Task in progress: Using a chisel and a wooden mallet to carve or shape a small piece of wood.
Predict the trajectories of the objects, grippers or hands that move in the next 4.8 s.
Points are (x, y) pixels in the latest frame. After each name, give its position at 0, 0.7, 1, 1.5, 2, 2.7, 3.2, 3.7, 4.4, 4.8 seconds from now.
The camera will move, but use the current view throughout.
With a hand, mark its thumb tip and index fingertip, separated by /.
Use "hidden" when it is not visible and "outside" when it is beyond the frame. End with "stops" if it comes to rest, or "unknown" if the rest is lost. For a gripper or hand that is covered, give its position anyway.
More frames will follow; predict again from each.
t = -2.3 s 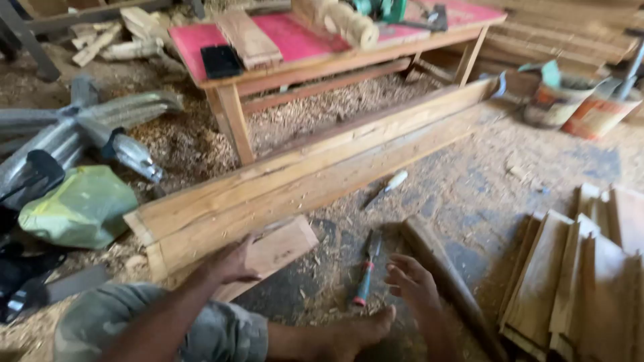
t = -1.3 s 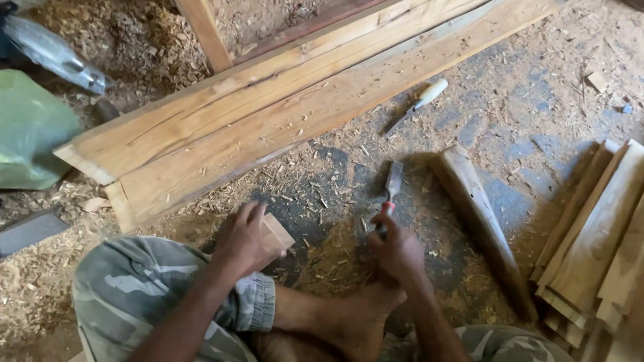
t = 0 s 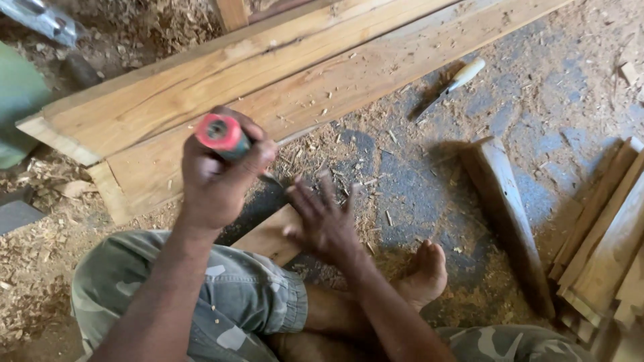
chisel with red and green handle: (227, 141) (307, 186) (301, 178) (296, 173) (298, 174) (292, 175) (283, 174) (274, 180) (272, 176) (272, 174)
club-shaped wooden mallet: (508, 219) (508, 219) (495, 196) (496, 198) (496, 200) (493, 195) (481, 139) (536, 81) outside (390, 65)
small wooden plank: (272, 239) (282, 247) stops
left hand: (258, 144)/(254, 136) (342, 196)/(318, 199) (338, 192)/(316, 193) (334, 188)/(310, 188) (336, 187)/(306, 189) (332, 187)/(308, 189) (322, 184)/(296, 189) (310, 190)/(290, 197) (308, 187)/(291, 194) (298, 185)/(285, 190)
right hand: (281, 232)/(290, 189) (476, 226)/(521, 206) (477, 232)/(533, 212) (477, 234)/(532, 213) (484, 235)/(528, 212) (480, 228)/(517, 221) (428, 185)/(473, 123) (445, 153)/(470, 77) (527, 123)/(542, 77) (371, 152)/(406, 109)

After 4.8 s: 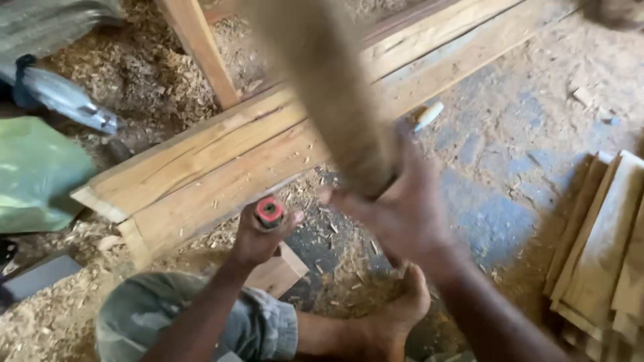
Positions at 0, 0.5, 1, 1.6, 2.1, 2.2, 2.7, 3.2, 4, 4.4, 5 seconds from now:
chisel with red and green handle: (268, 213) (265, 222) (277, 230) (269, 216) (289, 226) (291, 228) (289, 225) (287, 223) (279, 217) (281, 226) (286, 220)
club-shaped wooden mallet: (337, 121) (317, 147) (270, 179) (403, 209) (403, 181) (391, 179) (312, 227) (518, 143) (327, 129) (288, 193) (492, 198)
left hand: (290, 220)/(279, 225) (300, 220)/(283, 231) (301, 229)/(297, 231) (293, 206)/(285, 212) (316, 228)/(298, 237) (316, 229)/(298, 237) (314, 230)/(301, 236) (314, 228)/(301, 237) (301, 224)/(294, 230) (310, 232)/(305, 228) (316, 224)/(303, 232)
right hand: (329, 185)/(356, 150) (332, 216)/(355, 172) (328, 246)/(320, 193) (376, 282)/(396, 251) (378, 256)/(417, 217) (376, 252)/(412, 211) (355, 261)/(368, 194) (524, 187)/(489, 172) (362, 224)/(398, 152) (355, 238)/(353, 192) (423, 243)/(450, 215)

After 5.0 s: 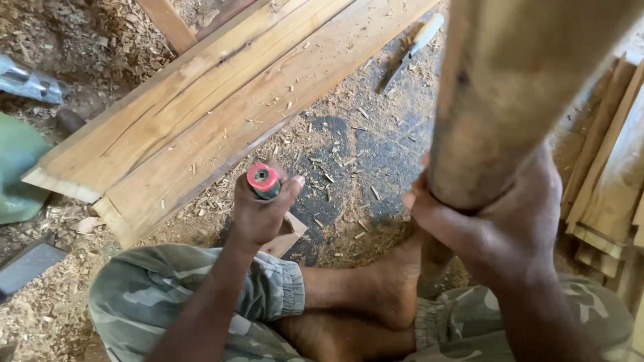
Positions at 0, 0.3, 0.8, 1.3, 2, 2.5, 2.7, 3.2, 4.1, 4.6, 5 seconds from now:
chisel with red and green handle: (264, 182) (272, 208) (273, 197) (270, 196) (265, 195) (262, 194) (263, 191) (272, 188) (287, 181) (297, 178) (291, 192)
club-shaped wooden mallet: (493, 121) (293, 177) (281, 157) (313, 151) (310, 186) (542, 111) (456, 113) (380, 100) (341, 107) (358, 90) (393, 107)
left hand: (298, 181)/(285, 192) (304, 195)/(300, 185) (303, 191)/(297, 173) (267, 184)/(272, 200) (288, 189)/(299, 182) (301, 188)/(286, 201) (299, 190)/(286, 199) (306, 187)/(291, 199) (314, 182)/(302, 194) (320, 183)/(308, 200) (318, 191)/(304, 202)
right hand: (414, 186)/(444, 149) (359, 201)/(329, 143) (346, 213)/(346, 131) (359, 213)/(386, 140) (362, 205)/(348, 160) (428, 170)/(473, 118) (402, 201)/(464, 129) (386, 200)/(445, 108) (393, 211)/(428, 110) (399, 182)/(430, 92) (396, 187)/(437, 101)

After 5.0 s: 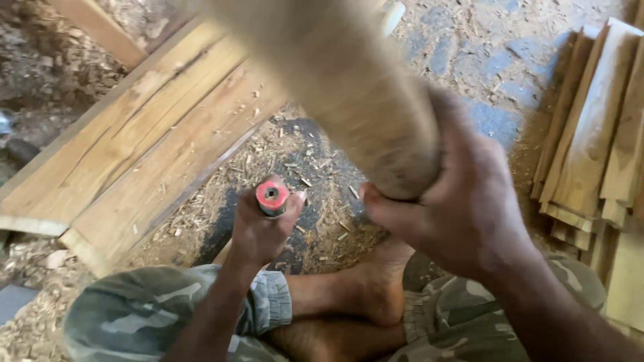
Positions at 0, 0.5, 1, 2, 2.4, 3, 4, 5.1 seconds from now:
chisel with red and green handle: (272, 198) (260, 218) (209, 217) (276, 154) (278, 159) (260, 143) (247, 154) (239, 167)
club-shaped wooden mallet: (357, 106) (511, 103) (381, 176) (412, 167) (463, 115) (372, 165) (373, 134) (308, 151)
left hand: (300, 194)/(287, 207) (291, 211)/(276, 225) (248, 199)/(235, 211) (299, 156)/(289, 159) (299, 163)/(294, 164) (280, 146)/(271, 148) (267, 160)/(258, 164) (258, 163)/(250, 151)
right hand: (369, 187)/(402, 95) (345, 226)/(357, 160) (368, 242)/(399, 195) (393, 234)/(401, 209) (427, 114)/(443, 103) (369, 218)/(397, 157) (366, 200)/(397, 140) (336, 180)/(333, 130)

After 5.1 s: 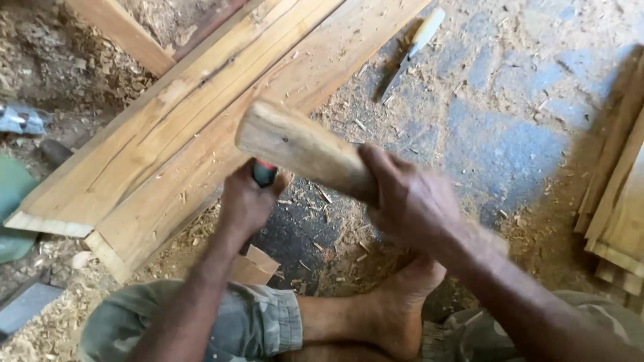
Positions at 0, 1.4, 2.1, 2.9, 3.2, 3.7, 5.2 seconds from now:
chisel with red and green handle: (264, 175) (210, 218) (212, 223) (192, 221) (217, 232) (177, 228) (238, 208)
club-shaped wooden mallet: (337, 166) (393, 220) (392, 214) (226, 211) (245, 204) (344, 218) (406, 86)
left hand: (283, 171)/(275, 157) (243, 216)/(231, 221) (245, 218)/(232, 232) (227, 212)/(220, 228) (246, 225)/(234, 237) (211, 203)/(208, 217) (270, 201)/(256, 211)
right hand: (366, 198)/(365, 143) (392, 261)/(417, 225) (391, 255)/(421, 223) (281, 259)/(291, 166) (250, 242)/(284, 146) (358, 250)/(375, 212) (377, 187)/(379, 149)

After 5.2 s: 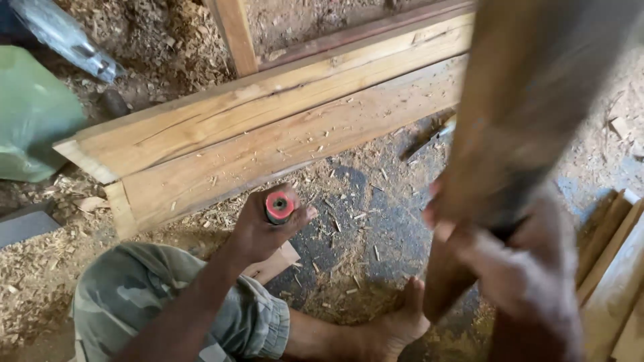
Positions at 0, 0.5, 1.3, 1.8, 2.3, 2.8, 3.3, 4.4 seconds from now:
chisel with red and green handle: (280, 207) (269, 194) (283, 214) (292, 221) (285, 231) (362, 287) (372, 293) (322, 269)
club-shaped wooden mallet: (508, 161) (361, 151) (462, 156) (373, 167) (389, 211) (457, 293) stops
small wooden plank: (272, 263) (272, 263) (272, 263) (272, 263) (272, 263) (272, 263) (263, 251) (269, 243)
left hand: (311, 211)/(293, 215) (299, 203)/(289, 203) (313, 220)/(299, 224) (320, 234)/(313, 233) (321, 234)/(305, 249) (380, 303)/(361, 278) (263, 278)/(229, 225) (260, 269)/(242, 251)
right hand: (438, 230)/(443, 200) (369, 230)/(404, 161) (404, 228)/(450, 173) (386, 245)/(434, 171) (393, 274)/(432, 216) (407, 311)/(393, 322) (358, 328)/(367, 301) (337, 301)/(326, 278)

